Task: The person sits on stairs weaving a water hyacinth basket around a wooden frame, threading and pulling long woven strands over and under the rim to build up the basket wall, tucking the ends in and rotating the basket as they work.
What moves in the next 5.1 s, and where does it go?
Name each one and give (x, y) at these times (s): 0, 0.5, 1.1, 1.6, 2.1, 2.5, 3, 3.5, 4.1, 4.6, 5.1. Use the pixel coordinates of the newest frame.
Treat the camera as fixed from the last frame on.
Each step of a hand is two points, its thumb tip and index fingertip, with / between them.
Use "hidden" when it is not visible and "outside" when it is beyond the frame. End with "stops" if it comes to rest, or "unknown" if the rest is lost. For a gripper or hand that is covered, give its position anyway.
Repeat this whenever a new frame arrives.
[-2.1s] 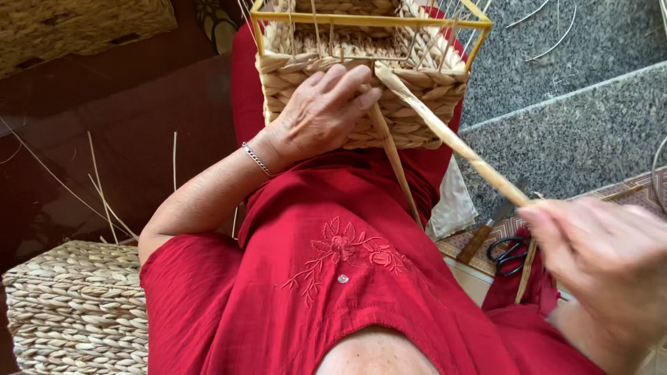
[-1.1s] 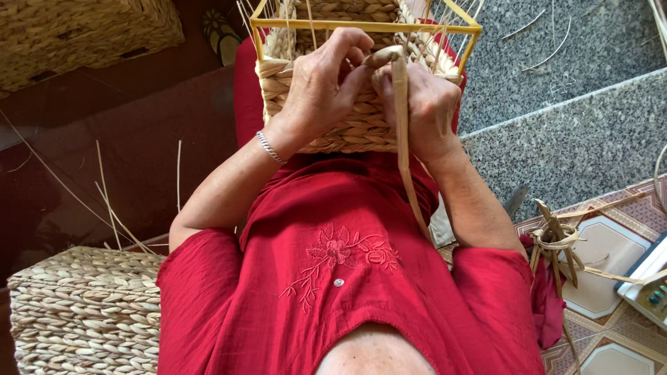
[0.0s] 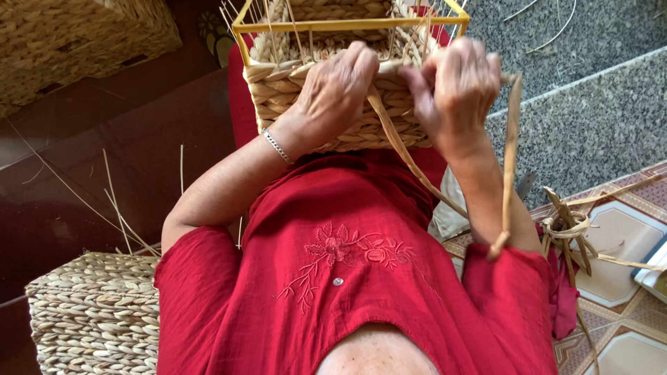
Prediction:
basket with yellow frame: (349, 75) (348, 77) (341, 74) (342, 75) (341, 72) (343, 75) (342, 83) (342, 81) (336, 76) stops
long water hyacinth strand: (514, 120) (468, 99) (513, 127) (578, 167) (578, 167) (578, 167) (520, 169) (558, 78) (442, 25) (562, 42) (569, 63)
long water hyacinth strand: (404, 154) (412, 161) (387, 120) (571, 112) (535, 71) (521, 75) (412, 66) hidden hidden (490, 77) (433, 103)
left hand: (361, 72)/(365, 69) (377, 56)/(380, 43) (394, 45)/(383, 50) (376, 98)/(404, 62) (389, 82)/(396, 65) (386, 84)/(386, 81) (393, 47)/(399, 10) (387, 44)/(383, 13) (393, 59)/(394, 45) (413, 68)/(411, 59) (409, 88)/(420, 69)
right hand: (399, 77)/(432, 78) (475, 98)/(496, 103) (395, 137)/(404, 124) (430, 96)/(449, 87) (426, 67)/(444, 54) (413, 69)/(444, 77) (402, 109)/(430, 80) (443, 67)/(461, 61) (436, 59)/(443, 53) (417, 98)/(416, 88) (427, 75)/(455, 69)

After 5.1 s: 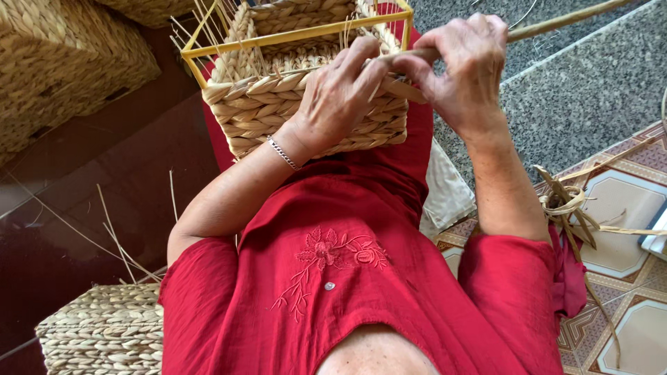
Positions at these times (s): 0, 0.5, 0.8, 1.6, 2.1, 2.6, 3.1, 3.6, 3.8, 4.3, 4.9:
basket with yellow frame: (302, 79) (303, 82) (299, 86) (300, 95) (291, 98) (300, 97) (307, 99) (309, 101) (292, 111) (266, 101) (281, 104)
long water hyacinth strand: (526, 32) (513, 82) (456, 67) (444, 101) (439, 115) (420, 103) stops
long water hyacinth strand: (409, 92) (409, 92) (414, 97) (390, 26) (388, 58) (409, 63) (397, 74) (417, 72) (433, 105) stops
flat water hyacinth strand: hidden hidden hidden hidden hidden hidden hidden hidden hidden (521, 308) (539, 291)
left hand: (380, 80)/(387, 60) (386, 58)/(386, 17) (388, 69)/(396, 31) (405, 74)/(393, 39) (405, 106)/(378, 69) (307, 137)/(314, 122) (197, 108)/(201, 81) (207, 106)/(206, 83) (195, 117)/(201, 95) (148, 130)/(167, 105) (180, 120)/(153, 100)
right hand: (397, 64)/(425, 55) (410, 77)/(428, 75) (413, 107)/(428, 100) (431, 53)/(419, 46) (400, 47)/(398, 57) (416, 44)/(428, 48) (447, 29)/(434, 50) (515, 40)/(489, 53) (523, 74)/(502, 83) (524, 203)/(530, 195) (520, 129)/(509, 134)

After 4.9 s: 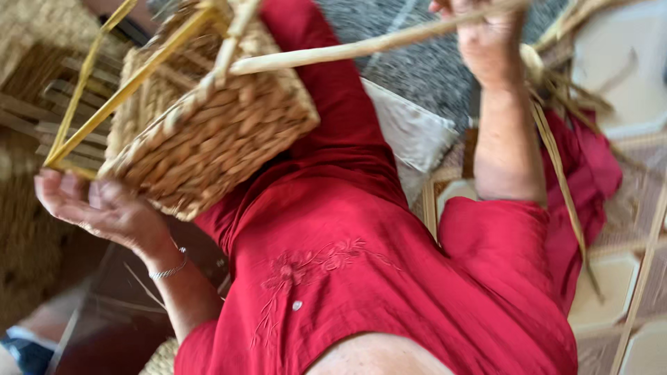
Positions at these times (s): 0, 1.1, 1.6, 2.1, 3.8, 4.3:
basket with yellow frame: (193, 109) (188, 90) (186, 90) (191, 91) outside (248, 2)
long water hyacinth strand: (370, 46) (370, 46) outside outside outside outside
long water hyacinth strand: (238, 31) hidden outside hidden outside (95, 35)
flat water hyacinth strand: (558, 172) outside outside outside (85, 3) (85, 3)
left hand: (95, 178)/(61, 171) (236, 37)/(242, 8) (253, 23)/(255, 27) (277, 11)/(262, 38) (99, 57)/(112, 60) (143, 77)/(146, 81)
right hand: outside/(453, 8) (264, 3)/(262, 0) (286, 32)/(278, 3) (287, 10)/(286, 1) outside outside

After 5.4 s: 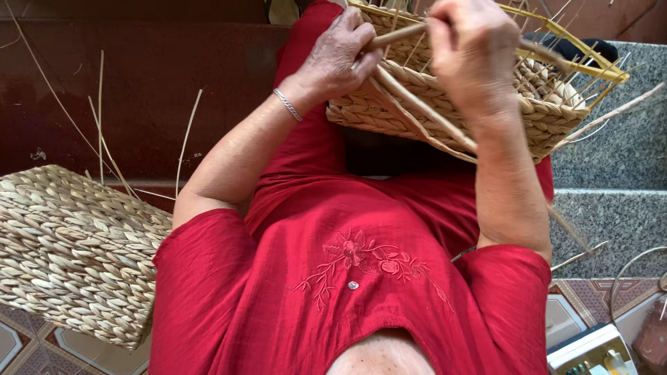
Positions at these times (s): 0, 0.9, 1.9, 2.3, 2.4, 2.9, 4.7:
basket with yellow frame: (459, 83) (471, 89) (465, 93) (467, 95) (470, 96) (470, 101) (458, 98)
long water hyacinth strand: (412, 32) (415, 61) (393, 48) (399, 51) (402, 54) (398, 53) (472, 105)
left hand: (375, 54)/(371, 42) (378, 35)/(381, 15) (373, 67)/(387, 52) (387, 71)/(386, 37) (385, 66)/(386, 37) (368, 73)/(363, 76) (387, 32)/(378, 34)
right hand: (437, 23)/(436, 25) (404, 82)/(420, 80) (416, 42)/(416, 44) (419, 51)/(421, 42) (416, 57)/(421, 46) (402, 51)/(426, 60) (605, 198)/(624, 194)

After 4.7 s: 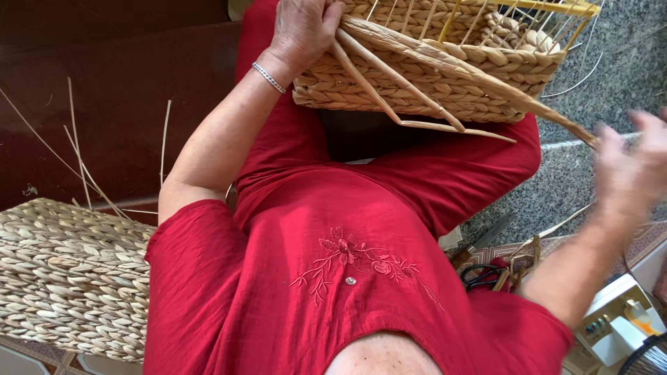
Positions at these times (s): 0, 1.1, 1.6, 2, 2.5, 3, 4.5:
basket with yellow frame: (432, 57) (434, 45) (420, 4) (416, 2) outside outside (428, 35)
long water hyacinth strand: (401, 81) (509, 68) hidden hidden hidden hidden (415, 118)
long water hyacinth strand: (448, 63) hidden hidden hidden hidden hidden (428, 47)
flat water hyacinth strand: (394, 118) (388, 55) hidden hidden hidden hidden (326, 39)
finished woven basket: (73, 279) (73, 279) (73, 279) (73, 279) (73, 320) hidden (46, 307)
left hand: outside/(337, 4) (367, 7)/(367, 6) outside (142, 155)/(131, 156) (148, 222)/(143, 228) unknown
right hand: (605, 139)/(625, 131) (421, 68)/(426, 51) (412, 7)/outside (428, 6)/outside outside outside (369, 75)/(370, 51)

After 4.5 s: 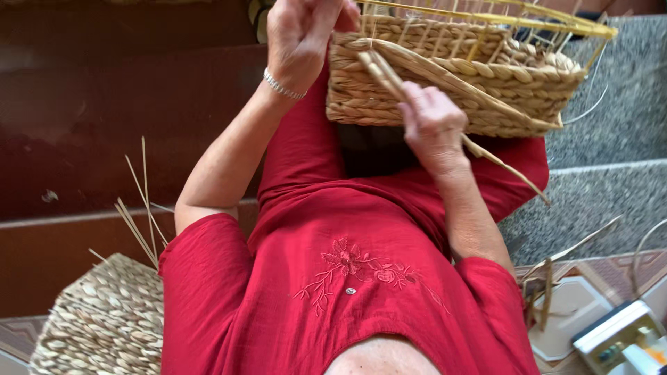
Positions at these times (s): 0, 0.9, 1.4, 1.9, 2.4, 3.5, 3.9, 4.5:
long water hyacinth strand: (474, 149) (501, 144) hidden hidden hidden hidden hidden hidden
flat water hyacinth strand: (380, 78) (409, 73) (448, 74) (448, 74) (490, 139) (428, 106) stops
thin stick: hidden (347, 99) (358, 75) (370, 67) (381, 48) (386, 37) (388, 28) (389, 38)
left hand: outside/(344, 7) (367, 45)/(373, 45) (363, 50)/(371, 44) (366, 29)/(366, 23) (374, 15)/(374, 11) (385, 35)/(387, 18) (387, 50)/(382, 45) (383, 48)/(383, 46)
right hand: (402, 106)/(405, 86) (406, 98)/(412, 79) (405, 31)/(418, 17) (428, 55)/(436, 48) (381, 122)/(389, 115) (398, 62)/(411, 56) (398, 59)/(408, 57) (413, 70)/(424, 70)

